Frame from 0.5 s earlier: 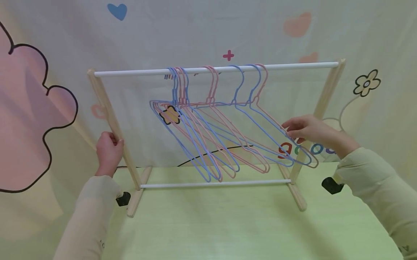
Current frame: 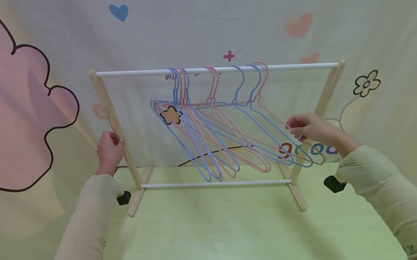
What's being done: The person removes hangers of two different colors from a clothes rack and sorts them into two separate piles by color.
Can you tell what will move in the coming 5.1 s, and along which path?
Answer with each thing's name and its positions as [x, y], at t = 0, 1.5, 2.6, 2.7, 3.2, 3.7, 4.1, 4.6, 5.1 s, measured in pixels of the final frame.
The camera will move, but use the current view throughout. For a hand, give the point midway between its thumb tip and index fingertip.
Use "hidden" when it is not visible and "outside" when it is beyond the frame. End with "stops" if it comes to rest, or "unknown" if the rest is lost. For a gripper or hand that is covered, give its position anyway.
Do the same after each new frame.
pink wire hanger: [261, 119] [322, 160] [300, 205] [298, 208] [296, 219] [294, 228] stops
right hand: [285, 131] [346, 161] [326, 205] [325, 208] [324, 219] [322, 226] [322, 226] [318, 188] [308, 149]

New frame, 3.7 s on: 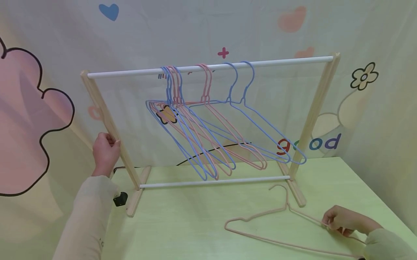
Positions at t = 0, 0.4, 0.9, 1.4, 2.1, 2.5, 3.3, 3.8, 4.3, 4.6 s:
blue wire hanger: [247, 118] [247, 118] [247, 118] [247, 118] [247, 118] [248, 118] [286, 123] [292, 146] [279, 168] [266, 178]
right hand: [321, 222] [320, 222] [316, 184] [305, 145] [276, 129] [275, 130] [317, 133] [323, 158] [304, 176] [291, 184]

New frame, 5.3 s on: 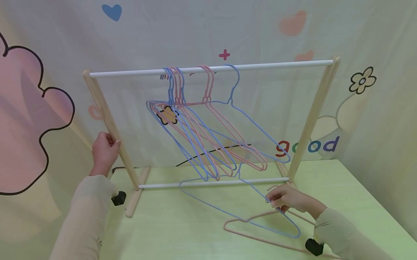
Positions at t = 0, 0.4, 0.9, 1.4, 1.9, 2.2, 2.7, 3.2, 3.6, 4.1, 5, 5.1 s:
blue wire hanger: [239, 194] [219, 204] [199, 216] [182, 224] [173, 227] [169, 233] [169, 235] [167, 230] stops
right hand: [268, 199] [251, 207] [235, 215] [218, 222] [209, 223] [207, 226] [204, 226] [202, 222] [204, 218] [215, 212] [244, 152] [247, 141]

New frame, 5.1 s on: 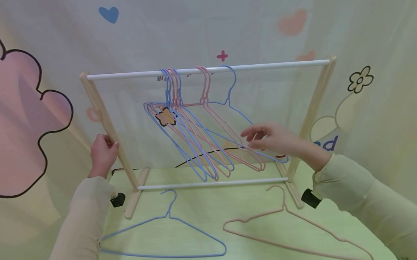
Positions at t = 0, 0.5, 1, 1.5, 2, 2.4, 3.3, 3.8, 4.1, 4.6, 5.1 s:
blue wire hanger: [231, 121] [231, 121] [230, 122] [249, 115] [273, 131] [278, 147] [263, 185] [240, 192] [228, 197] [208, 209] [186, 223]
right hand: [244, 141] [249, 123] [249, 130] [269, 125] [293, 140] [300, 155] [279, 185] [261, 194] [250, 200] [233, 210] [216, 219]

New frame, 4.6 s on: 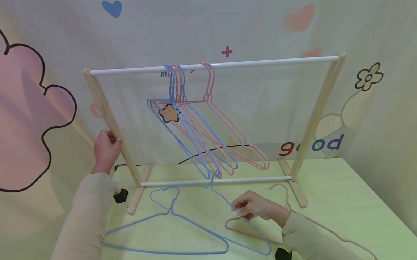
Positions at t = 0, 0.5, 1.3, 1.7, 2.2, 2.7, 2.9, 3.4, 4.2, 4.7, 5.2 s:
blue wire hanger: [210, 207] [189, 221] [164, 226] [163, 226] [166, 227] [168, 230] stops
right hand: [236, 208] [218, 217] [196, 219] [194, 218] [195, 217] [197, 219] [197, 219] [199, 217] [219, 207] [232, 186] [236, 129]

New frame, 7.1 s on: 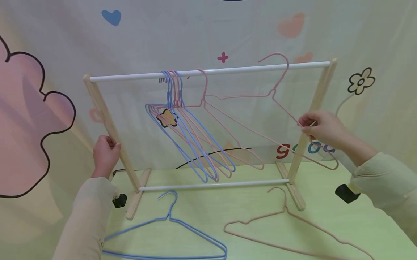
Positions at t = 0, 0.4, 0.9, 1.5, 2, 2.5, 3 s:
pink wire hanger: [273, 116] [291, 137] [304, 167] [299, 191] [297, 207] [295, 221] [294, 223]
right hand: [295, 128] [316, 146] [324, 169] [323, 192] [324, 208] [325, 221] [319, 218]

